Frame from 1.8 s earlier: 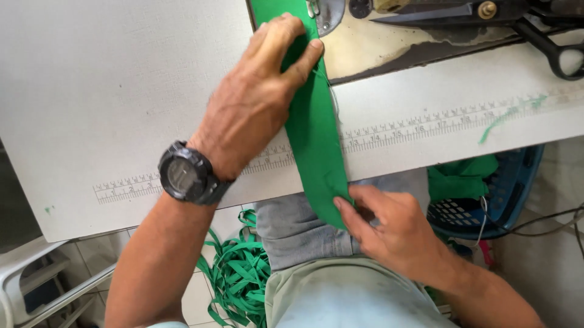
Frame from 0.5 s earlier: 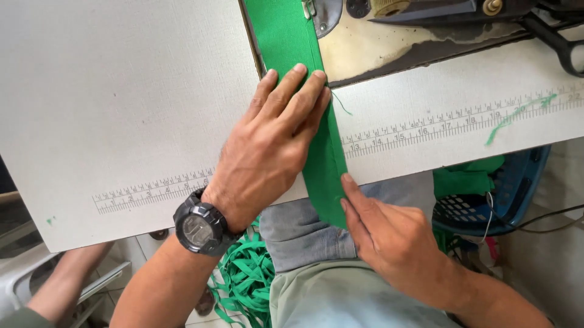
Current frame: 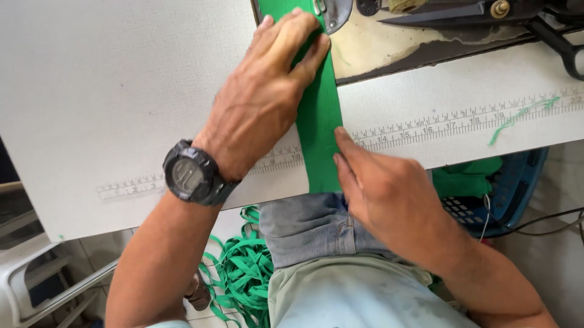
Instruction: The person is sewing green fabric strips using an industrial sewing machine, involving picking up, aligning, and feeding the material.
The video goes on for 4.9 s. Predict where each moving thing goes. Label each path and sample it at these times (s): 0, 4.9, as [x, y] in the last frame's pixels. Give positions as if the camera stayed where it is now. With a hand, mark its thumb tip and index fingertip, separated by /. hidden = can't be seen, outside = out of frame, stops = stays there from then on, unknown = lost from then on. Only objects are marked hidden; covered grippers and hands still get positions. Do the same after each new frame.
green fabric strip: [317, 100] [313, 76]
black tailor's scissors: [513, 16] outside
left hand: [311, 67]/[326, 40] outside
right hand: [336, 166]/[333, 130] outside

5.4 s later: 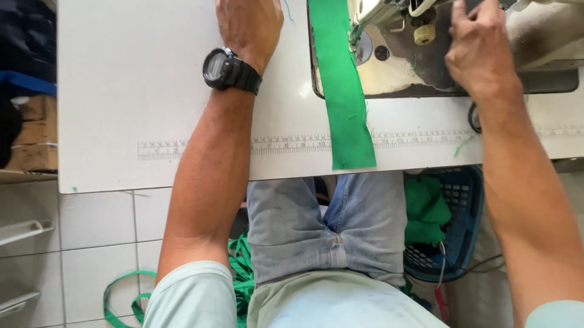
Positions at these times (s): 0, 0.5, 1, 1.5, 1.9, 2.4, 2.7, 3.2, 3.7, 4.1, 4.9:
green fabric strip: [341, 84] [341, 84] [338, 69] [337, 70] [335, 67] [333, 62] [333, 61] [330, 64] [329, 81] [338, 65] [336, 65]
black tailor's scissors: [474, 64] [491, 81] stops
right hand: [463, 36]/[454, 1] [386, 142]/[397, 130] [365, 132]/[366, 115] [368, 136]/[366, 112] [368, 134]/[363, 112] [364, 130]/[361, 114] [364, 128]/[359, 111] [358, 114]/[355, 100] [355, 111]/[361, 85] [384, 136]/[403, 112] [363, 120]/[364, 107]

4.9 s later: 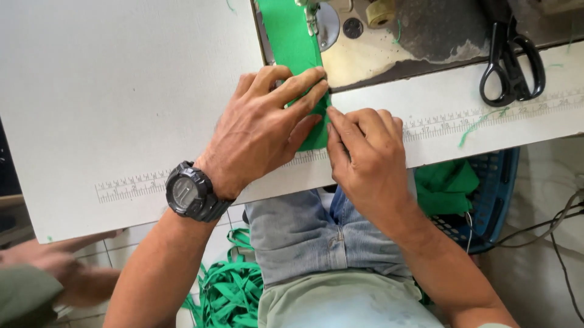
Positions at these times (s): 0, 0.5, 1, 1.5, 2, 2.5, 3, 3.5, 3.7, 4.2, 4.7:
green fabric strip: [297, 56] [296, 62] [297, 56] [298, 47] [286, 19] [292, 38] [296, 57] [299, 57] [296, 57] [294, 56] [293, 38]
left hand: [316, 114]/[324, 86] [317, 112]/[326, 86] [317, 107]/[325, 84] [316, 101]/[326, 81] [307, 81]/[318, 56] [310, 93]/[317, 74] [311, 101]/[321, 80] [312, 98]/[324, 81] [312, 102]/[322, 86] [317, 131]/[318, 110] [325, 138]/[317, 105]
right hand: [330, 126]/[328, 110] [331, 126]/[329, 110] [336, 129]/[328, 112] [335, 123]/[327, 111] [329, 97]/[323, 91] [326, 106]/[329, 102] [345, 126]/[351, 109] [342, 109]/[330, 100] [342, 110]/[328, 101] [339, 126]/[329, 107] [331, 119]/[327, 99]

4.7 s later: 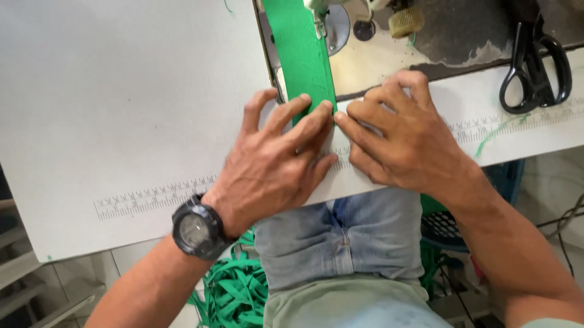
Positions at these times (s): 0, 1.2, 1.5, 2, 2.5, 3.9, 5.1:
green fabric strip: [303, 55] [294, 31] [289, 21] [289, 26] outside [282, 205] [241, 278]
black tailor's scissors: [529, 44] [529, 44] [529, 44] [529, 44] [529, 44] [529, 44] [489, 23]
left hand: [337, 159]/[329, 124] [324, 110]/[325, 74] [321, 98]/[324, 56] [315, 71]/[305, 36] outside [260, 82]/[234, 45] [191, 156]/[145, 113]
right hand: [344, 139]/[339, 118] [344, 99]/[336, 72] [342, 88]/[332, 55] [380, 81]/[364, 55] [454, 145]/[466, 117] [389, 128]/[402, 96] outside/[472, 17]

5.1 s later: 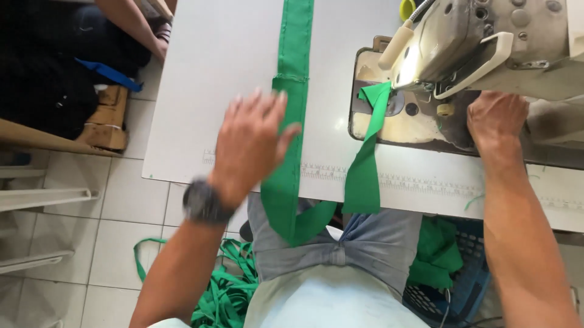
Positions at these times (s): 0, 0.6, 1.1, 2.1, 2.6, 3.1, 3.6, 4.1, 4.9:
green fabric strip: [297, 223] [278, 224] [271, 209] [288, 200] [292, 218] [330, 203] [409, 251] [395, 243] [356, 177]
black tailor's scissors: [493, 128] [466, 191] [401, 148] [499, 194] [505, 142] [513, 131] stops
green fabric strip: [296, 38] [305, 99] [301, 94] hidden hidden hidden hidden hidden hidden
left hand: [300, 130]/[288, 95] [312, 161]/[312, 102] [308, 164]/[308, 104] [323, 113]/[308, 44] [155, 174]/[145, 177] [369, 108]/[373, 84] [387, 130]/[395, 111] [391, 126]/[380, 114] [389, 108]/[378, 110]
right hand: [491, 105]/[483, 120] [414, 164]/[407, 158] [320, 141]/[332, 132] [461, 158]/[458, 127] [450, 106]/[459, 81] [334, 232]/[336, 232] [433, 294]/[404, 265] [395, 275]/[359, 270] unknown

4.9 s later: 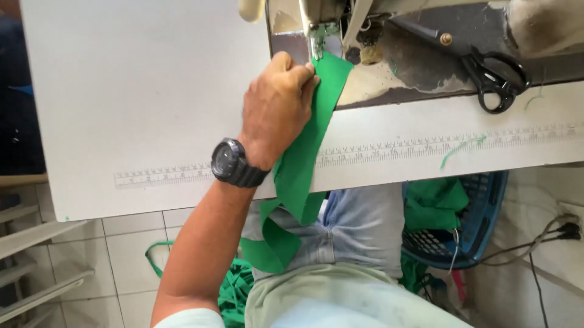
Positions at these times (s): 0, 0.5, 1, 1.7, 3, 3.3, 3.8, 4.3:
green fabric strip: [299, 173] [299, 175] [305, 186] [319, 181] [337, 179] [331, 177] stops
left hand: [315, 79]/[305, 84] [309, 76]/[312, 65] [296, 104]/[300, 72] [313, 76]/[307, 67] [317, 104]/[335, 77] [324, 102]/[329, 80] [318, 102]/[324, 78] [319, 99]/[320, 75]

